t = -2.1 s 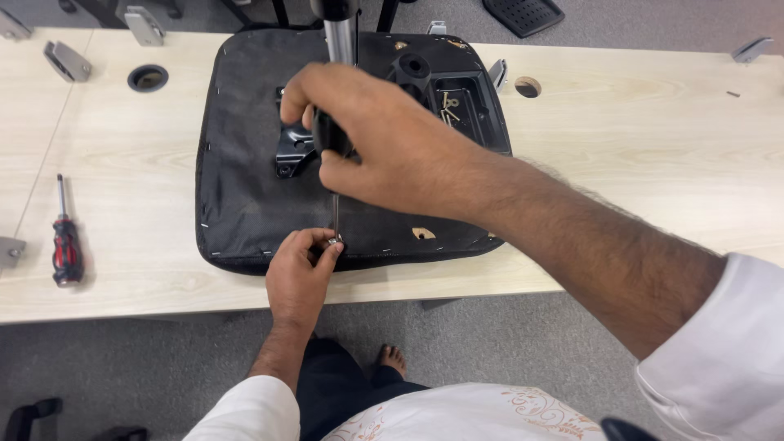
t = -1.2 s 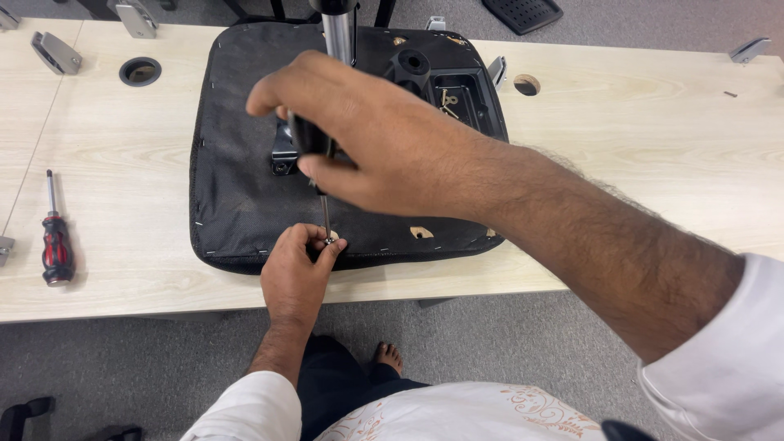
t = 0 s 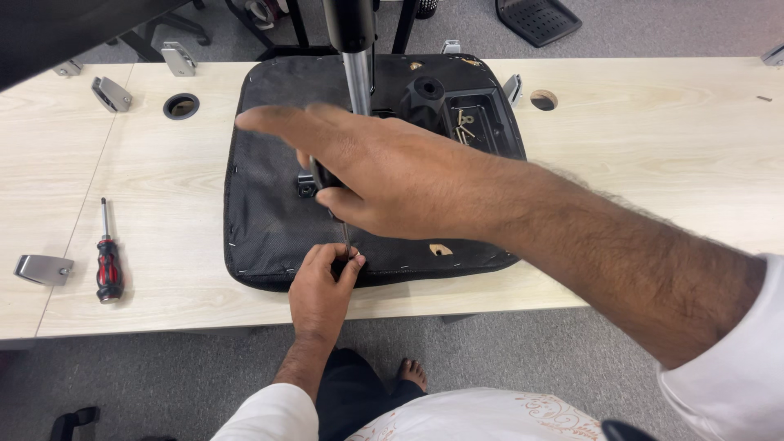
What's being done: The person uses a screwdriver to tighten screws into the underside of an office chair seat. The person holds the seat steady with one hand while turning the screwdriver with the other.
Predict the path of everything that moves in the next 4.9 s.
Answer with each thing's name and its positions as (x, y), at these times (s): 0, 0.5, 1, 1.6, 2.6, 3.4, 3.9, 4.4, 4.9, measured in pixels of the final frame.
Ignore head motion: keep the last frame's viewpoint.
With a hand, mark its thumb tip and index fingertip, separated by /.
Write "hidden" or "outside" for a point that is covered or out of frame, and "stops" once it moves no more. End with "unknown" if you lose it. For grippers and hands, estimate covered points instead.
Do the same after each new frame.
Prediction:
right hand: (304, 199)/(238, 110) (313, 203)/(260, 149) (320, 201)/(270, 127) (297, 207)/(252, 154) (328, 208)/(278, 144) (305, 207)/(250, 132) (312, 206)/(280, 135) (309, 212)/(254, 124) (316, 224)/(269, 138)

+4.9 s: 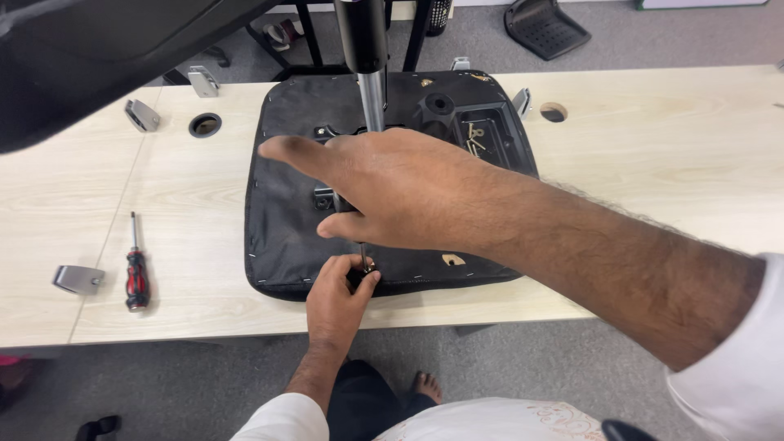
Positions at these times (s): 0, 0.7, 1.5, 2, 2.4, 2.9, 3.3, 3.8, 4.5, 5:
right hand: (331, 233)/(287, 153) (339, 218)/(292, 171) (328, 222)/(248, 179) (331, 217)/(271, 172) (308, 248)/(271, 193) (319, 219)/(278, 168) (320, 229)/(289, 179) (342, 226)/(297, 177) (331, 218)/(323, 167) (321, 221)/(301, 150)

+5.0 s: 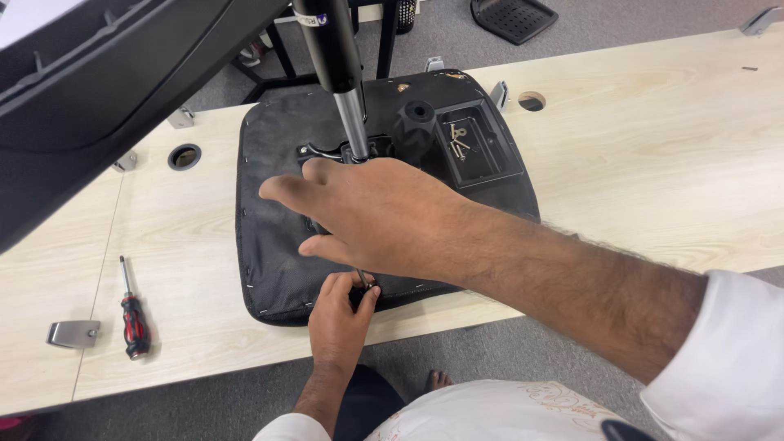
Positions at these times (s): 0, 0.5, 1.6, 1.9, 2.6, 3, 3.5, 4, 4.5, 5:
black-handled screwdriver: (341, 245) (334, 243) (327, 253) (315, 252) (323, 250) (326, 245) (329, 244) (327, 245) (334, 249) (333, 250)
right hand: (311, 249)/(282, 182) (316, 258)/(263, 186) (299, 253)/(246, 198) (292, 261)/(246, 209) (285, 258)/(256, 213) (305, 253)/(283, 198) (304, 266)/(280, 199) (287, 259)/(236, 198) (323, 257)/(283, 200) (307, 273)/(273, 205)

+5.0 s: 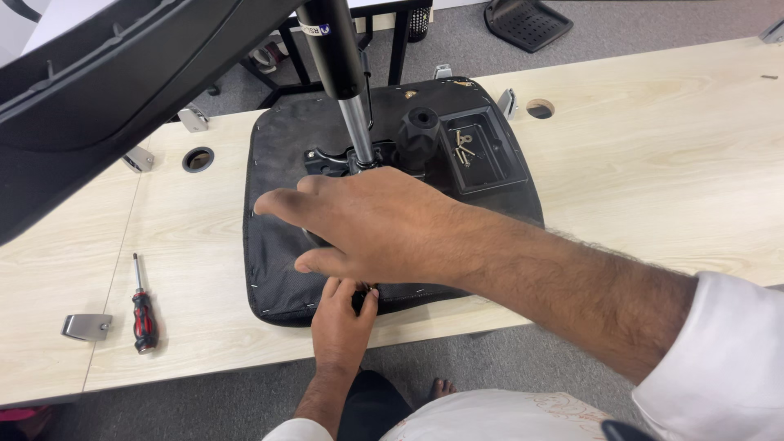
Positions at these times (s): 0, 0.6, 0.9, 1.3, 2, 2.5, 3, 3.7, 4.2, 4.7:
left hand: (375, 290)/(365, 289) (377, 290)/(361, 285) (374, 289)/(354, 277) (374, 289)/(354, 283) (373, 291)/(353, 286) (374, 292)/(351, 285) (369, 282)/(343, 265) (374, 292)/(360, 288) (375, 283)/(362, 285) (373, 285)/(368, 284)
right hand: (306, 272)/(276, 204) (291, 270)/(270, 200) (301, 272)/(272, 207) (327, 251)/(281, 186) (306, 266)/(292, 206) (290, 270)/(269, 204) (292, 269)/(255, 195) (303, 272)/(292, 223) (314, 253)/(296, 195) (310, 266)/(296, 219)

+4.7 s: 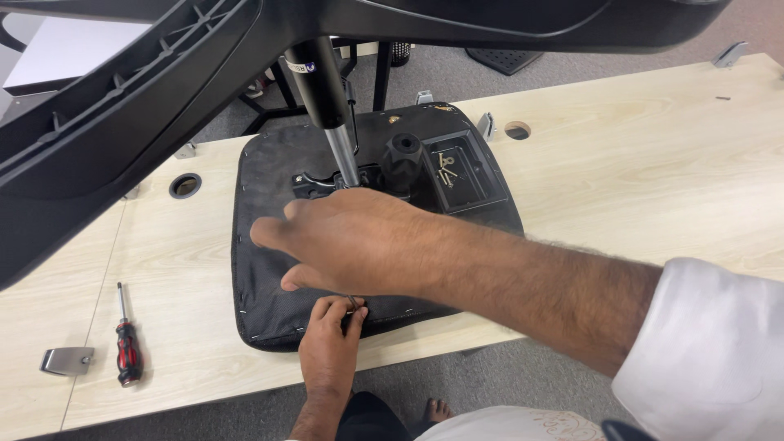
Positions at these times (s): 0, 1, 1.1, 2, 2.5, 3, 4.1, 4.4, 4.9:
right hand: (297, 293)/(284, 246) (302, 296)/(249, 225) (302, 296)/(220, 243) (281, 292)/(240, 229) (292, 284)/(249, 242) (321, 278)/(266, 239) (313, 280)/(289, 228) (313, 276)/(296, 228) (323, 268)/(302, 219)

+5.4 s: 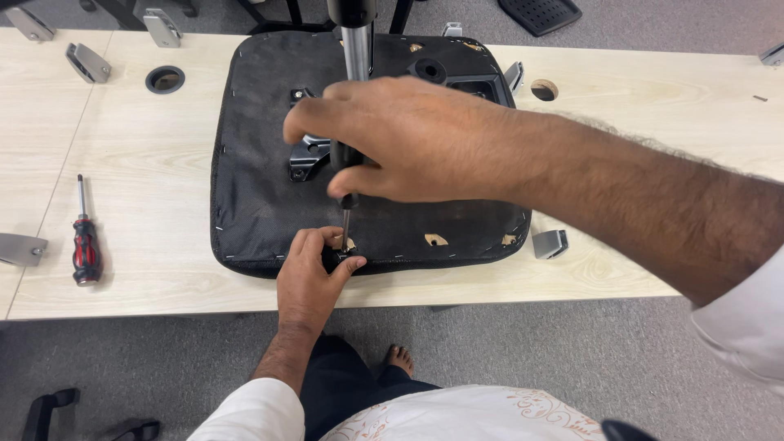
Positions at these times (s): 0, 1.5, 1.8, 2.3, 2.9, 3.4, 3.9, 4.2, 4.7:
black-handled screwdriver: (348, 190) (534, 120) (531, 149) (542, 161) (566, 262) (548, 272) (539, 244) (532, 222) (515, 170)
small metal screw: hidden hidden hidden hidden (507, 198) (489, 223) (445, 235) (446, 238) (452, 239)
left hand: (368, 260)/(340, 238) (346, 238)/(333, 246) (354, 239)/(344, 240) (359, 236)/(349, 240) (412, 252)/(411, 250) (416, 237)/(417, 231) (444, 245)/(443, 229) (443, 248)/(442, 237) (450, 243)/(445, 239)
right hand: (319, 198)/(277, 127) (505, 82)/(508, 82) (489, 119)/(495, 119) (485, 116)/(497, 128) (512, 203)/(509, 197) (492, 218)/(494, 209) (449, 239)/(454, 238) (457, 245)/(449, 233) (516, 114)/(504, 92)

